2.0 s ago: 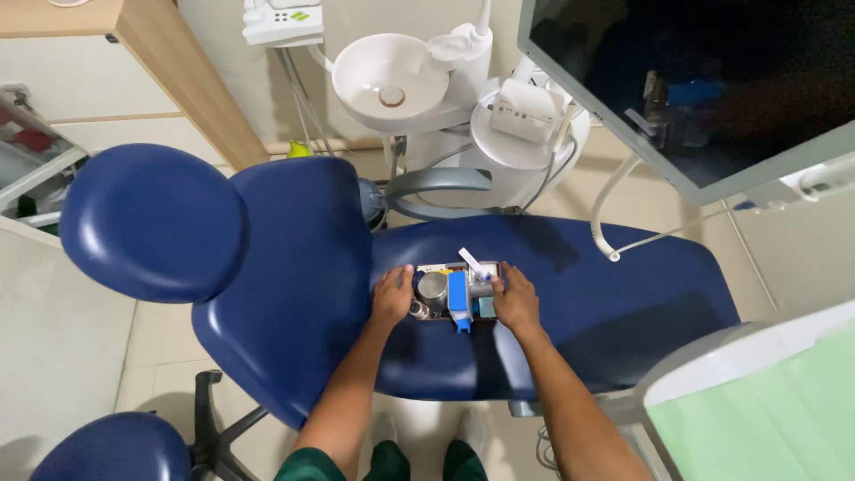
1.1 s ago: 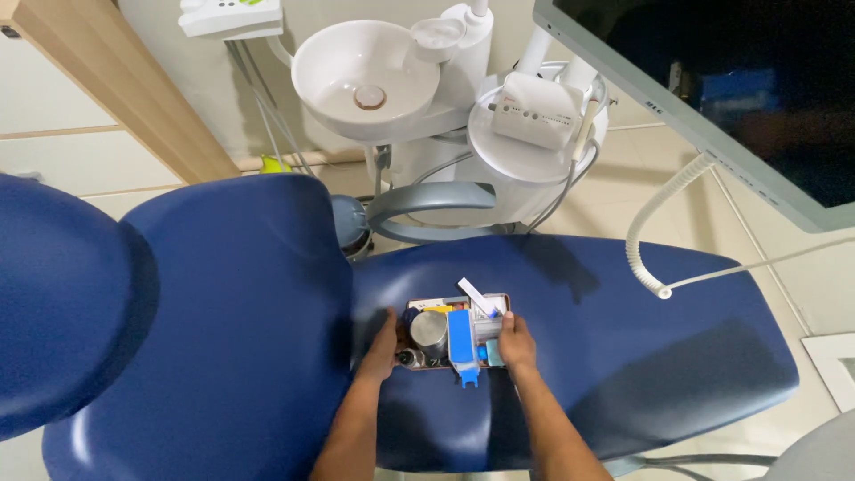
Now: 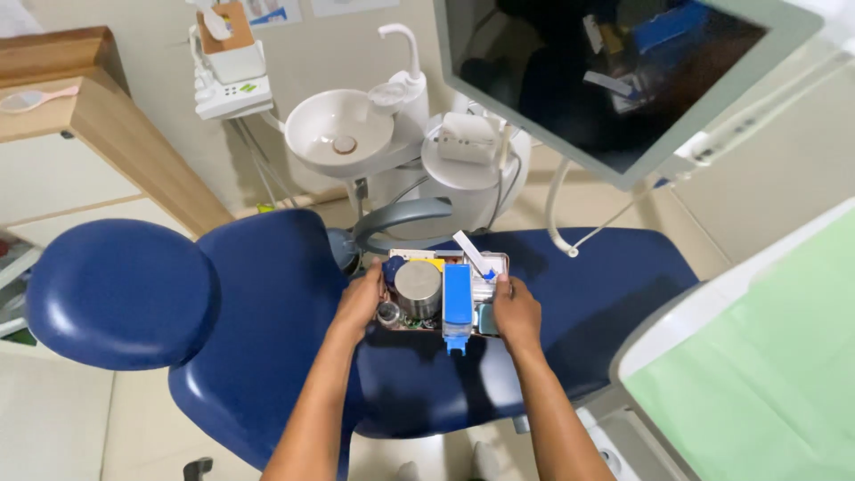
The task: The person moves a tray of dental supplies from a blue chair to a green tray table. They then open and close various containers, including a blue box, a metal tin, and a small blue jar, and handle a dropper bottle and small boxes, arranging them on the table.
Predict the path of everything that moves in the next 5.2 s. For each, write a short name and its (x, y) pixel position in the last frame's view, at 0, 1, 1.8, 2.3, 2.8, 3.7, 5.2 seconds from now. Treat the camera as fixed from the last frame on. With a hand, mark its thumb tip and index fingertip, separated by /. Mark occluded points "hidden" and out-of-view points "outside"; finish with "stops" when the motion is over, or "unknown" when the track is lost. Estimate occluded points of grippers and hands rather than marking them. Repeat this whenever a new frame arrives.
brown supply tray: (445, 294) outside outside outside outside outside outside
clear dispenser box with blue lid: (457, 301) (457, 301) (457, 301) (457, 301) (457, 301) (457, 301) outside
left hand: (375, 259)/(384, 295) (758, 260)/(742, 310) outside/(833, 342) outside outside outside outside
right hand: (505, 276)/(509, 279) outside outside outside outside outside outside

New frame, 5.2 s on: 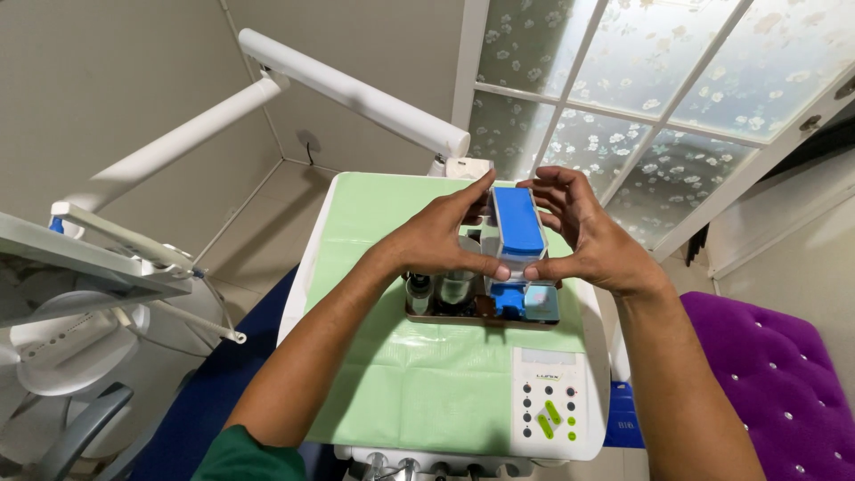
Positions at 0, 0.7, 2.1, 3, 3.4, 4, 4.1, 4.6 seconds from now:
clear dispenser box with blue lid: (516, 238) (446, 197) (336, 172) (332, 173) (332, 175) (328, 151) (311, 152) (250, 182)
left hand: (505, 280)/(489, 168) (452, 227)/(446, 115) (346, 213)/(344, 138) (331, 213)/(340, 142) (333, 218)/(341, 144) (394, 249)/(388, 145) (400, 272)/(396, 159) (381, 331)/(392, 204)
right hand: (530, 277)/(536, 172) (533, 248)/(543, 187) (575, 276)/(575, 253) (585, 277)/(586, 256) (588, 278)/(588, 257) (414, 247)/(422, 145) (406, 266)/(398, 168) (434, 181)/(408, 214)

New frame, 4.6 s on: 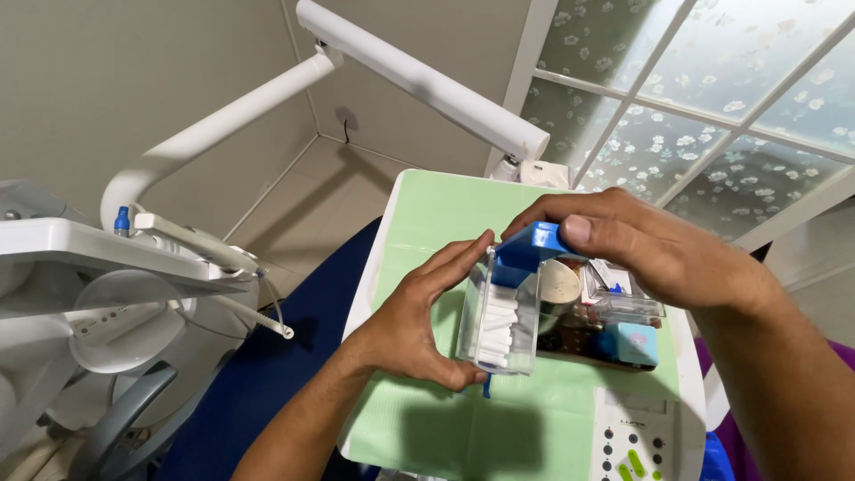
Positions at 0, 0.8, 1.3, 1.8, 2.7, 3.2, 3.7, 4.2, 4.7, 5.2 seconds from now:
clear dispenser box with blue lid: (502, 314) (502, 325) (493, 318) (491, 314) (497, 317) (492, 310) (472, 293) (411, 203) stops
left hand: (474, 375)/(496, 232) (472, 391)/(502, 249) (471, 383)/(495, 247) (482, 380)/(490, 235) (483, 383)/(489, 232) (475, 379)/(462, 216) (458, 347)/(446, 210) (399, 243)/(399, 140) (394, 225)/(403, 147) (395, 227)/(402, 153)
right hand: (573, 223)/(516, 246) (596, 163)/(550, 230) (514, 356)/(520, 343) (516, 313)/(515, 306) (510, 290)/(502, 280) (543, 173)/(528, 154) (518, 323)/(502, 311) (590, 286)/(580, 271) (653, 318)/(645, 305) (641, 314)/(633, 301)

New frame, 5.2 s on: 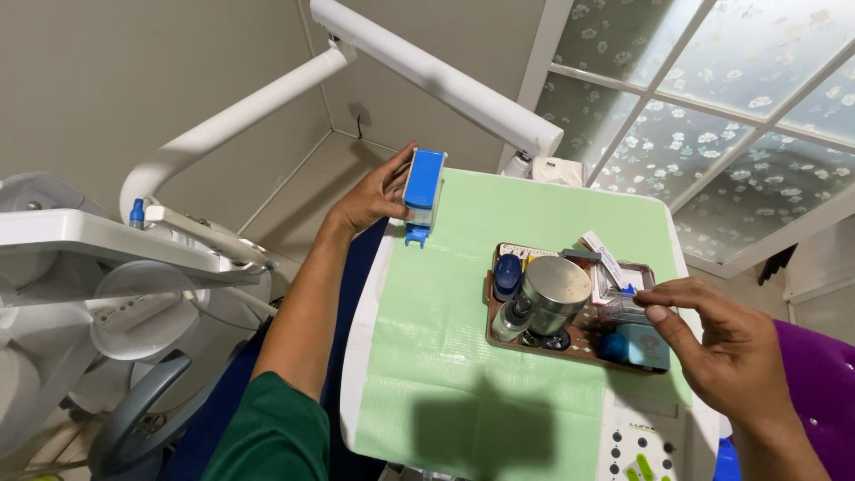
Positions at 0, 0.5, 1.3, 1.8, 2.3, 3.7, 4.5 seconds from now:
round metal tin: (552, 297) (552, 297) (588, 312) (737, 412) (775, 393) (642, 293) (644, 284)
round metal tin lid: (557, 281) (557, 281) (574, 288) (697, 383) (716, 342) (735, 254) (713, 266)
left hand: (406, 218)/(415, 144) (403, 220)/(411, 145) (440, 307)/(415, 243) (599, 454)/(573, 361) (610, 358)/(598, 253) (557, 304)/(587, 211) (564, 309)/(591, 210)
right hand: (654, 312)/(646, 299) (632, 311)/(625, 298) (546, 326)/(569, 245) (630, 420)/(644, 307) (609, 365)/(659, 256) (693, 288)/(689, 176) (697, 303)/(664, 200)

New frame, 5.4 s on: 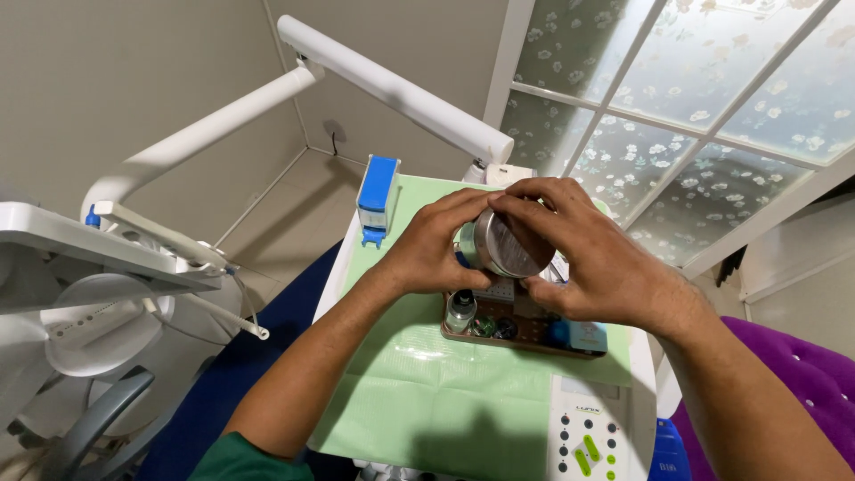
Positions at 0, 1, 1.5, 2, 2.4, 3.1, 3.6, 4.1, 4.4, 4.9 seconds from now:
round metal tin: (494, 244) (481, 242) (475, 245) (466, 244) (436, 217) (418, 196) (422, 202) (430, 202) stops
round metal tin lid: (517, 239) (572, 231) (504, 240) (493, 235) (458, 198) (420, 183) (423, 189) stops
small jar with dark blue flip lid: hidden hidden hidden hidden hidden hidden hidden (457, 277) (456, 268) (466, 238)
left hand: (487, 282)/(508, 193) (482, 285)/(492, 191) (483, 281)/(498, 189) (489, 282)/(487, 188) (476, 251)/(456, 160) (337, 279)/(314, 244) (423, 295)/(426, 259) (443, 299)/(469, 251) (444, 295)/(466, 238) (461, 267)/(461, 177)
right hand: (540, 286)/(500, 201) (584, 285)/(599, 191) (524, 289)/(482, 230) (526, 274)/(468, 203) (471, 245)/(456, 165) (430, 212)/(434, 164) (431, 219)/(437, 164) (502, 278)/(493, 257) (483, 295)/(468, 256) (485, 248)/(483, 218)

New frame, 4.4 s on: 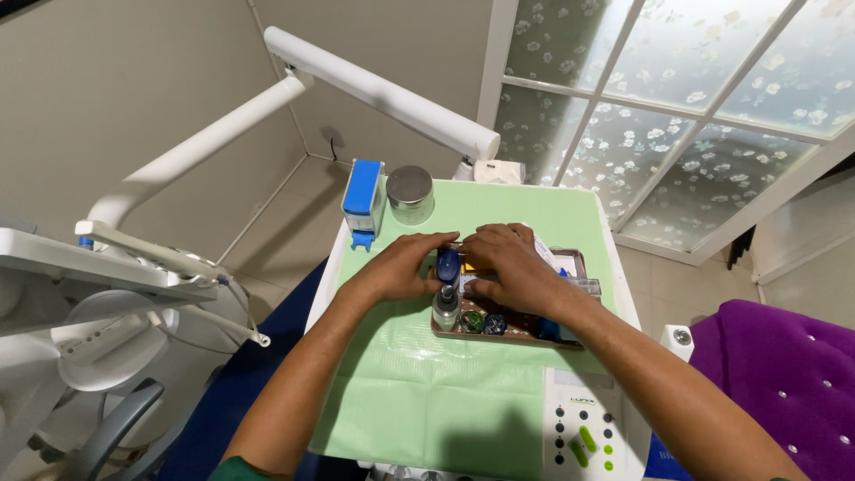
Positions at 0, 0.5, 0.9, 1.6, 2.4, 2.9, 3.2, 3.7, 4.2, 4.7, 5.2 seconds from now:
small jar with dark blue flip lid: (448, 263) (450, 233) (496, 269) (505, 248) (498, 249) (488, 237) (491, 240) (509, 314) (510, 334) (511, 335) (569, 445)
left hand: (438, 290)/(457, 233) (449, 262)/(442, 173) (499, 311)/(491, 236) (506, 272)/(492, 228) (483, 272)/(476, 246) (496, 263)/(478, 213) (493, 262)/(478, 222) (500, 335)/(481, 293) (502, 349)/(481, 313) (503, 352)/(481, 312) (527, 477)/(503, 412)
right hand: (476, 288)/(459, 250) (470, 241)/(467, 212) (509, 299)/(497, 238) (503, 271)/(508, 222) (531, 268)/(491, 236) (504, 259)/(502, 226) (505, 247)/(500, 218) (537, 254)/(511, 251) (536, 268)/(511, 269) (538, 267)/(513, 268) (633, 345)/(574, 340)

